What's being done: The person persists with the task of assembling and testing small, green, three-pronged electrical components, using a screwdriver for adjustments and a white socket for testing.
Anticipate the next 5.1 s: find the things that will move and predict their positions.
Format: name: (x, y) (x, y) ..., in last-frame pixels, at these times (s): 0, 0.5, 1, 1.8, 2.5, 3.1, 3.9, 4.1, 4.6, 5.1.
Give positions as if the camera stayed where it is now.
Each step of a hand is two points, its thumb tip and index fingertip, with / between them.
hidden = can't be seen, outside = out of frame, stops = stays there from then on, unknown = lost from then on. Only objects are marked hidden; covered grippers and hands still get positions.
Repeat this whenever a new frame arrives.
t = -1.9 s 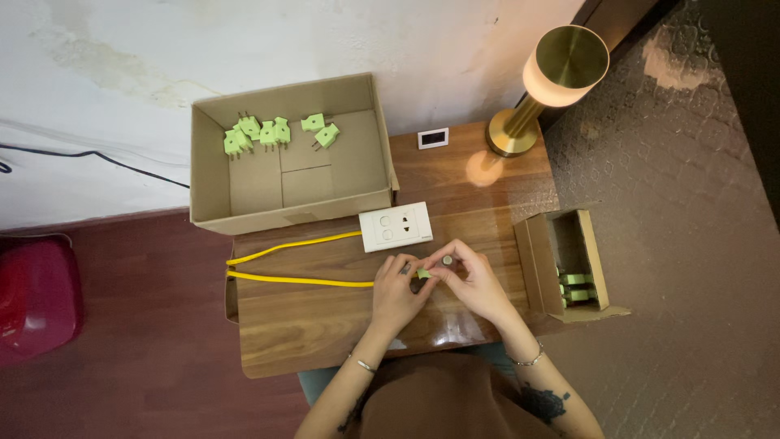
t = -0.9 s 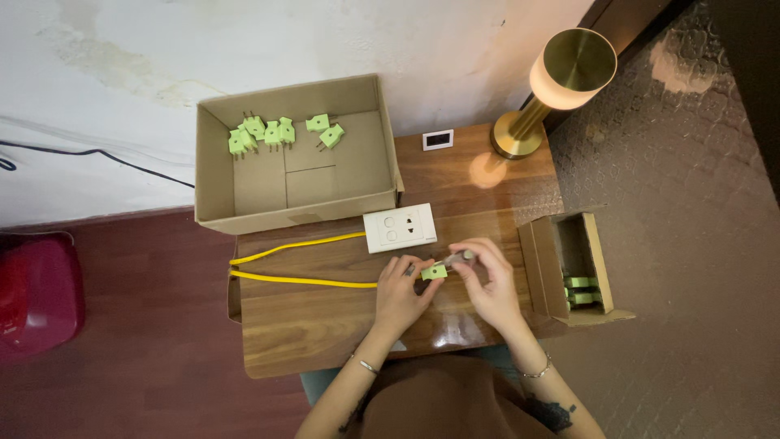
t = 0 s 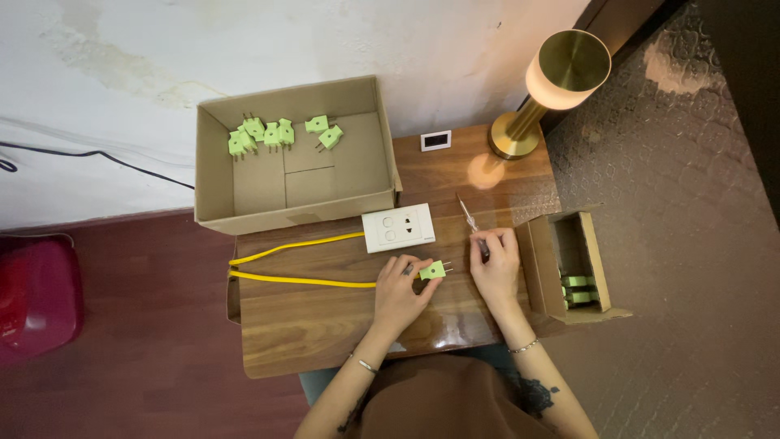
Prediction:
green plug cover half: (433, 270) (432, 269) (434, 270) (432, 280) (432, 275) (437, 267) (438, 259) (437, 260) (437, 259) (444, 250)
left hand: (438, 280)/(430, 264) (439, 280)/(431, 264) (432, 282)/(431, 262) (428, 292)/(430, 273) (413, 285)/(416, 278) stops
right hand: (477, 241)/(476, 240) (472, 248)/(468, 242) (451, 267)/(443, 257) (447, 274)/(442, 264) (436, 286)/(435, 268) (442, 278)/(441, 257) (448, 264)/(438, 255) (448, 265)/(438, 259) (447, 263)/(439, 258) (455, 262)/(447, 256)

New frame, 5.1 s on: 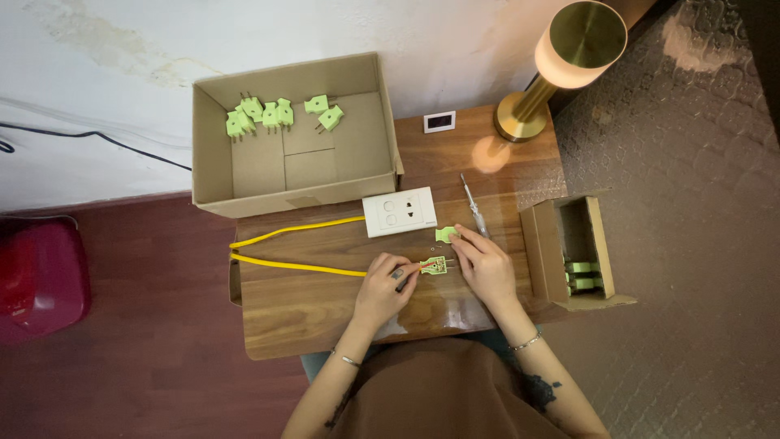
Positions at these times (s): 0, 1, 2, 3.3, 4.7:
left hand: (415, 272)/(418, 268) (416, 271)/(420, 268) (416, 270)/(419, 268) (416, 272)/(419, 268) (403, 257)/(404, 256)
right hand: (457, 247)/(450, 241) (453, 260)/(451, 260) (463, 254)/(458, 250) (460, 259)/(458, 256) (445, 273)/(445, 258)

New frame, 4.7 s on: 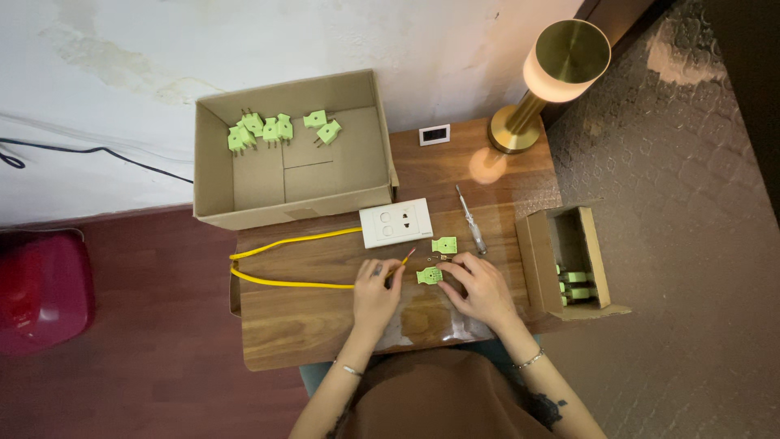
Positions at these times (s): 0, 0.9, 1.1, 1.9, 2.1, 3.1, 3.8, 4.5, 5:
left hand: (399, 268)/(400, 267) (392, 257)/(394, 255) (417, 276)/(417, 269) (432, 285)/(428, 268) stops
right hand: (440, 284)/(440, 268) (440, 284)/(440, 267) (440, 283)/(439, 268) (456, 271)/(453, 265) (455, 271)/(453, 266) (449, 277)/(447, 275) (457, 264)/(455, 261) (450, 270)/(448, 269) (452, 268)/(449, 262)

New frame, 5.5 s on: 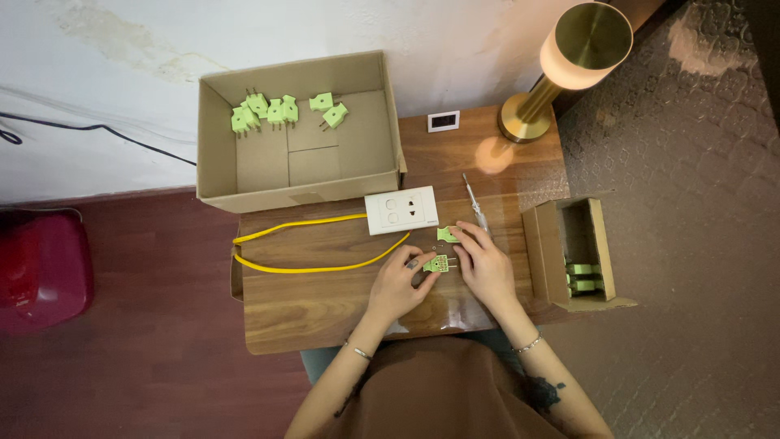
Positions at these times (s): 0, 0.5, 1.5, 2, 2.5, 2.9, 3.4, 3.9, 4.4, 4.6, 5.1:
green plug cover half: (448, 234) (455, 234) (457, 239) (440, 261) stops
left hand: (436, 274)/(435, 258) (436, 275)/(435, 258) (436, 273)/(435, 256) (427, 274)/(433, 250) (426, 273)/(434, 251) (426, 273)/(433, 255) (433, 268)/(428, 262) (432, 273)/(432, 267) (414, 267)/(433, 251) (415, 263)/(423, 255) (417, 259)/(418, 257)
right hand: (456, 249)/(449, 234) (467, 240)/(461, 230) (453, 251)/(464, 233) (441, 270)/(440, 252) (440, 272)/(440, 253) (439, 273)/(440, 256) (440, 271)/(440, 256) (444, 271)/(444, 267) stops

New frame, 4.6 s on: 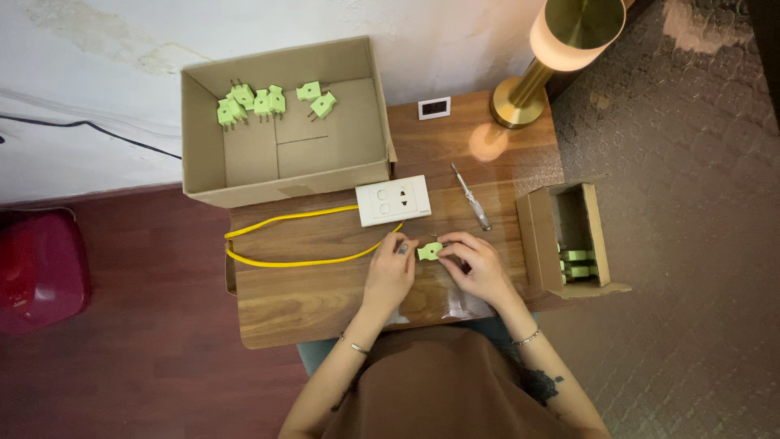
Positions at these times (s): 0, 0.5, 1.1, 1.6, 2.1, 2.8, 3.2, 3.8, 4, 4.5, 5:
green plug cover half: (430, 252) (430, 251) (434, 249) (436, 247) (434, 248) (433, 248) (434, 250) (436, 251) (435, 251) (421, 231) (422, 232)
green plug base half: (430, 251) (430, 250) (434, 248) (436, 246) (434, 246) (433, 247) (434, 249) (436, 251) (435, 251) (421, 233) (422, 234)
left hand: (409, 253)/(416, 245) (411, 249)/(412, 247) (423, 256)/(421, 253) (430, 254)/(429, 251) (431, 256)/(429, 249) (430, 261)/(429, 254) (428, 261)/(430, 251) (421, 261)/(432, 251) (424, 262)/(431, 250) (419, 244)/(417, 232) (420, 244)/(417, 233)
right hand: (439, 260)/(440, 257) (441, 258)/(440, 255) (440, 258)/(440, 255) (440, 257)/(441, 254) (440, 258)/(439, 254) (440, 258)/(440, 254) (440, 258)/(440, 254) (438, 259)/(439, 242) (443, 253)/(442, 236) (438, 241)/(437, 232) (441, 237)/(441, 236)

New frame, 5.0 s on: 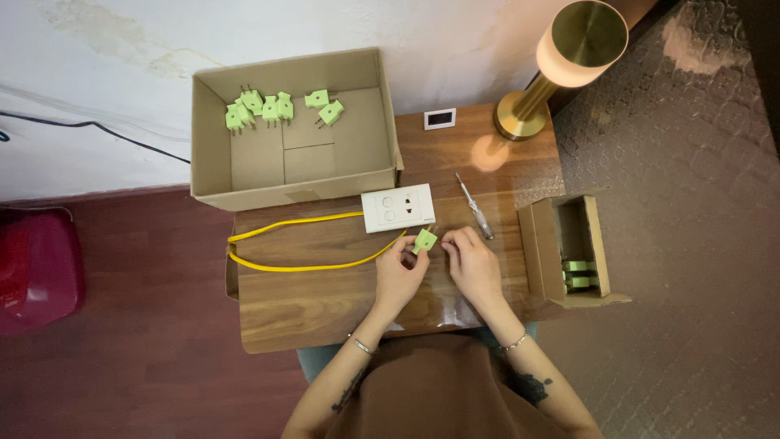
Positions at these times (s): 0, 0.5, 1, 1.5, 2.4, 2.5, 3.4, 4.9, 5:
clear-handled tester screwdriver: (474, 206) (474, 206) (474, 206) (474, 206) (464, 246) (462, 254) (452, 258) (448, 253) (448, 253)
right hand: (444, 245)/(445, 244) (433, 249)/(436, 249) (426, 252)/(432, 248) (452, 233)/(459, 227) (475, 258)/(475, 251) (471, 266)/(469, 257) (458, 269)/(456, 262) (455, 261)/(456, 242) (455, 261)/(457, 240)

